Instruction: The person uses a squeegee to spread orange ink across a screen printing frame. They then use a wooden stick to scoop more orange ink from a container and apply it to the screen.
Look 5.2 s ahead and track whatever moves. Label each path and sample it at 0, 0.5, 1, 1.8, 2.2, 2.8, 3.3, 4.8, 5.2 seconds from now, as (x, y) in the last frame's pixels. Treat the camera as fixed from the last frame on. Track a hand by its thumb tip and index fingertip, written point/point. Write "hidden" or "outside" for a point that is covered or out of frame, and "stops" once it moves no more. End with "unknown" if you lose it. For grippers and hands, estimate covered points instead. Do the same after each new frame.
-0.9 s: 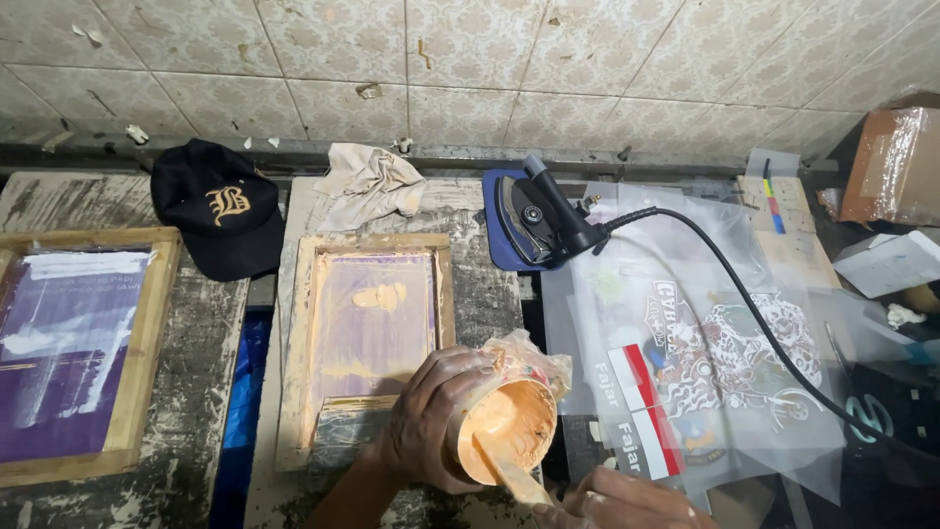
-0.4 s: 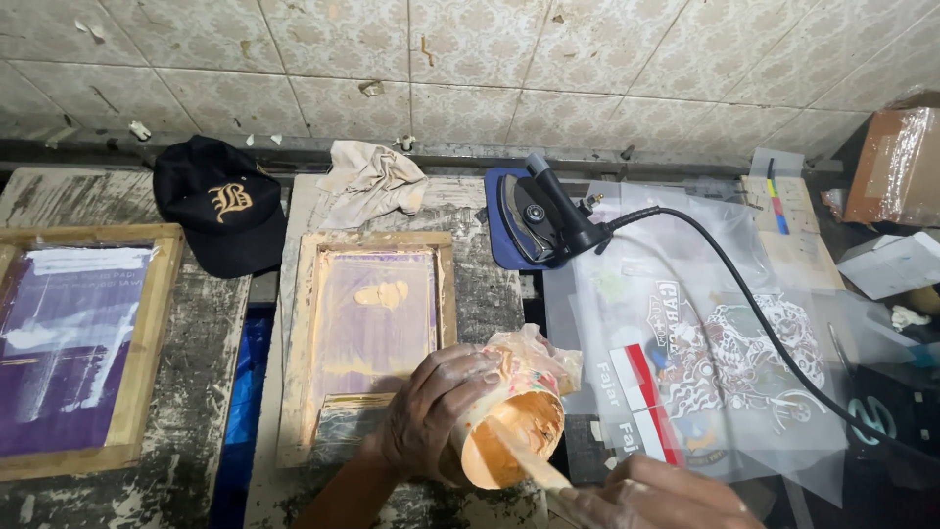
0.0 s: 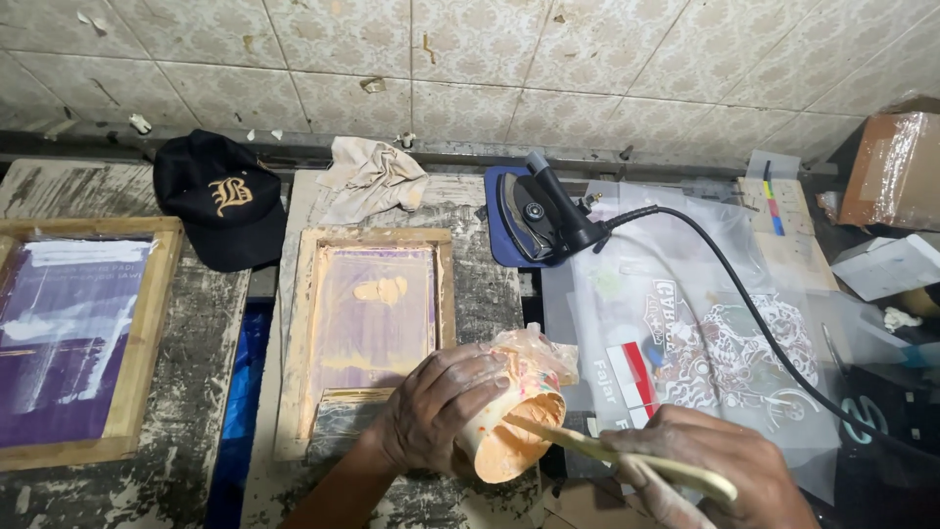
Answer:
orange ink container: (511, 416) (509, 411) (513, 422) (518, 428) (504, 417) (508, 426) (514, 436) (503, 308) (497, 301)
wooden ink stick: (609, 454) (587, 455) (563, 451) (564, 458) (589, 403) (553, 438) (565, 470) (725, 364) (670, 348)
left hand: (494, 469)/(500, 386) (469, 491)/(503, 381) (478, 506)/(506, 393) (482, 508)/(511, 397) (495, 493)/(496, 384) (487, 495)/(511, 394) (483, 507)/(513, 406) (526, 334)/(473, 288) (525, 321)/(469, 282)
right hand: (622, 474)/(603, 447) (602, 499)/(571, 473) (570, 467)/(562, 476) (572, 448)/(590, 475) (603, 412)/(582, 417) (551, 457)/(563, 449) (573, 494)/(587, 489) (814, 355)/(773, 355) (746, 335)/(715, 338)

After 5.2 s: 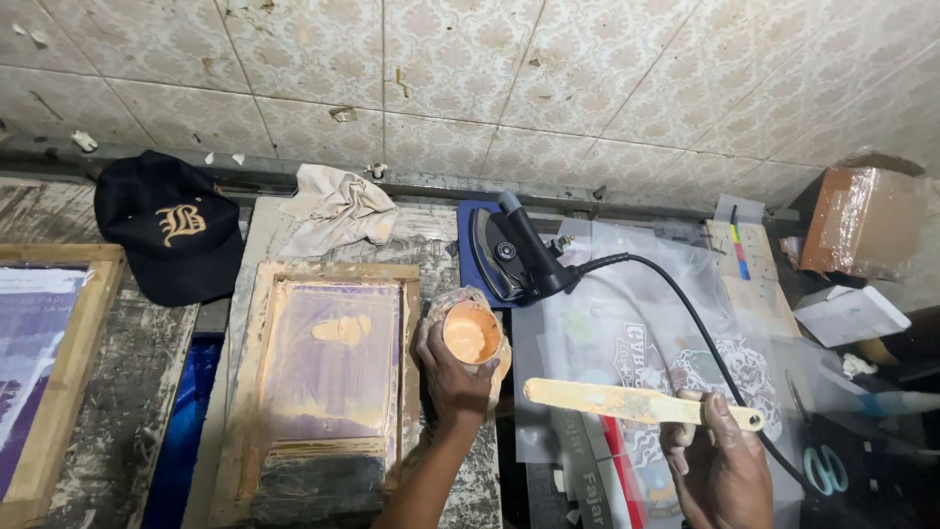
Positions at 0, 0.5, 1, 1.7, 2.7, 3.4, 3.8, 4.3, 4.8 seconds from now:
wooden ink stick: (642, 404) (576, 373) (411, 386) (403, 374) (404, 404) (517, 366) (492, 372) stops
dark ink-stained squeegee: (322, 478) (322, 478) (322, 478) (322, 478) (322, 478) (322, 478) (322, 478) (330, 460) (354, 354)
left hand: (497, 361)/(440, 319) (496, 399)/(412, 334) (268, 455)/(232, 407) (274, 479)/(231, 417) (262, 477)/(229, 415) (266, 477)/(232, 416) (250, 481)/(230, 415) (240, 483)/(225, 416) (250, 481)/(228, 419)
right hand: (718, 395)/(687, 396) (631, 377)/(611, 372) (422, 412)/(428, 385) (404, 408)/(400, 377) (433, 462)/(406, 416) (533, 385)/(520, 420) (416, 461)/(444, 447) (344, 487)/(329, 451) (372, 383)/(382, 368)

